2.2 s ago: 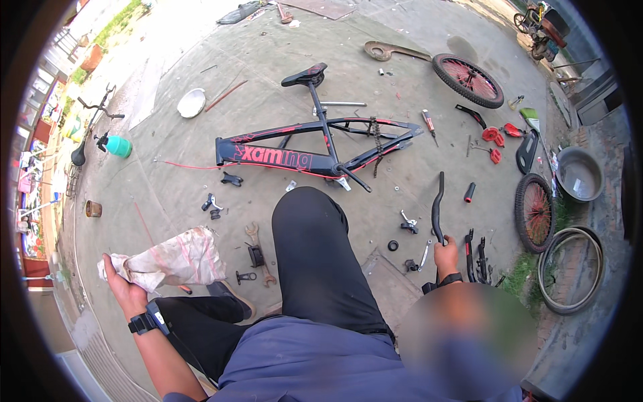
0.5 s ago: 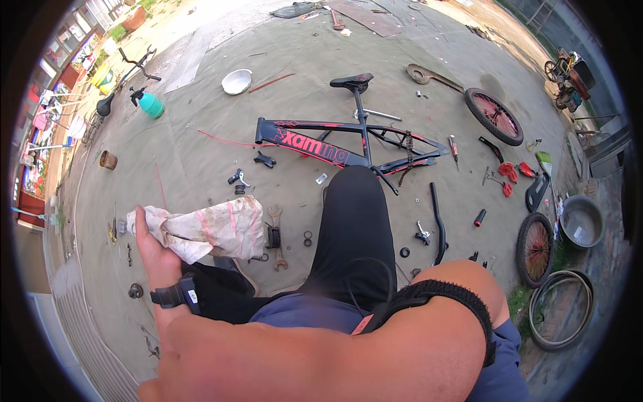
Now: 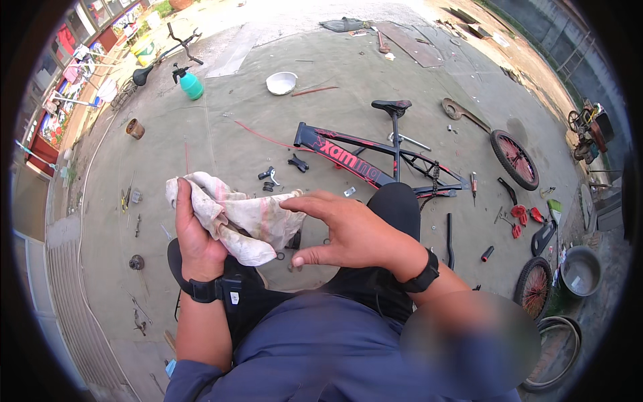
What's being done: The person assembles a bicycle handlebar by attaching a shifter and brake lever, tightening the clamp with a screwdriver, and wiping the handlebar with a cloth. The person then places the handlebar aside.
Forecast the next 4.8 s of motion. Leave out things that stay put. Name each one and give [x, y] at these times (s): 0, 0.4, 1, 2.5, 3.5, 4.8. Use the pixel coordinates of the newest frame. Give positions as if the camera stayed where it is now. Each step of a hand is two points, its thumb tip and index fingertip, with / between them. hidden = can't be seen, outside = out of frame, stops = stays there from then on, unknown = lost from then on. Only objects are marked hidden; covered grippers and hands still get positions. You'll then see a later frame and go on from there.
stained white and pink cloth: [239, 218] [285, 230] [311, 234] [302, 249] [280, 188] [266, 173]
left hand: [178, 179]/[203, 178] [259, 208]/[288, 195] [321, 266]/[292, 202] [278, 216]/[298, 212] [280, 193]/[282, 179] [268, 179]/[269, 173]
right hand: [296, 261]/[287, 205] [321, 211]/[282, 207] [315, 198]/[298, 211] [284, 238]/[284, 204] [265, 190]/[267, 162] [281, 192]/[268, 158]

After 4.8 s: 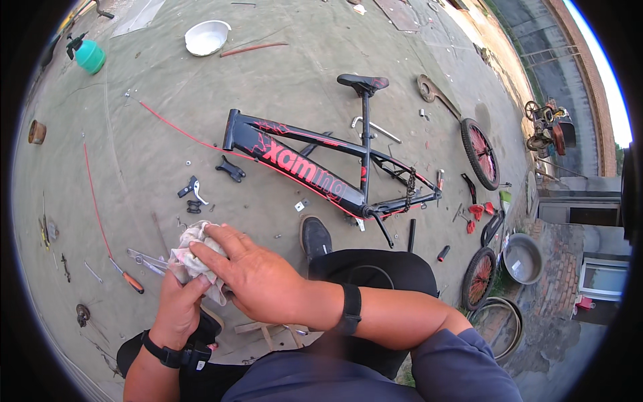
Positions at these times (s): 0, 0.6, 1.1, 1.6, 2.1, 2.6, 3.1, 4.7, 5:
stained white and pink cloth: [199, 259] [200, 260] [201, 263] [207, 276] [223, 293] [230, 298] [236, 310] stops
left hand: [207, 274]/[201, 243] [208, 276]/[204, 243] [208, 278]/[204, 245] [210, 280]/[210, 250] [206, 278]/[243, 291] [205, 277]/[215, 258] [243, 325]/[238, 273] [255, 321]/[239, 272] [254, 323]/[239, 275]
right hand: [231, 286]/[196, 239] [234, 283]/[198, 241] [237, 284]/[201, 243] [233, 298]/[190, 245] [216, 307]/[199, 271] [211, 296]/[218, 279] [213, 298]/[217, 283] [216, 303]/[222, 282] [216, 304]/[222, 282]

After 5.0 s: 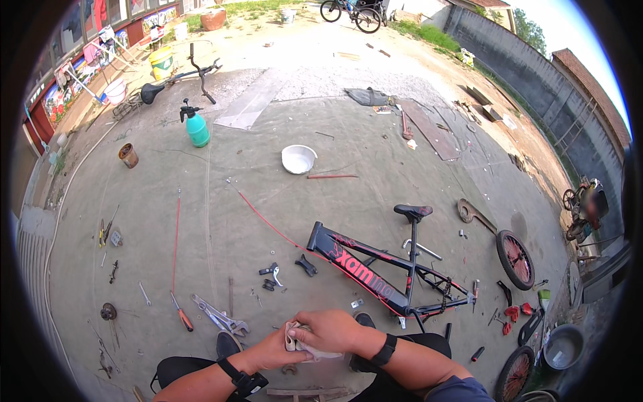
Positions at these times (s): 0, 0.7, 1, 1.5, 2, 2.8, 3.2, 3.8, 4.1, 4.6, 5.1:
stained white and pink cloth: [302, 344] [303, 344] [303, 344] [303, 344] [303, 344] [280, 309] [285, 324] [289, 325] [288, 325] [287, 321] [296, 317]
left hand: [311, 357]/[309, 325] [311, 358]/[309, 325] [310, 358]/[308, 325] [311, 358]/[309, 326] [311, 359]/[309, 327] [280, 315]/[281, 301] [272, 311]/[294, 320] [278, 315]/[304, 329] [279, 316]/[304, 330] [279, 316]/[294, 316] [283, 323]/[284, 302]

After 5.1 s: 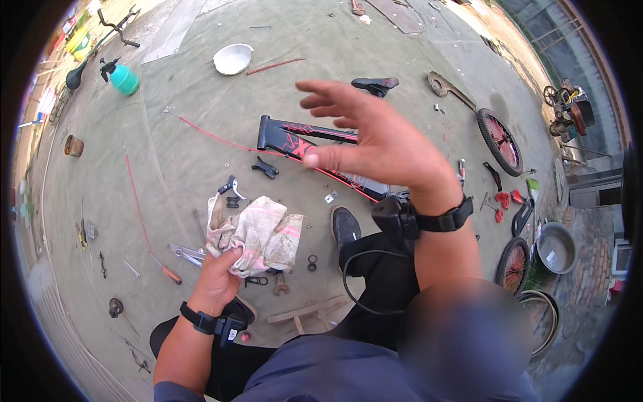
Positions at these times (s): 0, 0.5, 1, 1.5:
stained white and pink cloth: [255, 236] [254, 233] [252, 220] [255, 220]
left hand: [239, 249]/[239, 222] [239, 246]/[233, 219] [244, 231]/[239, 215] [250, 229]/[243, 212]
right hand: [305, 166]/[305, 88] [367, 183]/[370, 153] [351, 200]/[358, 169] [359, 197]/[363, 173]

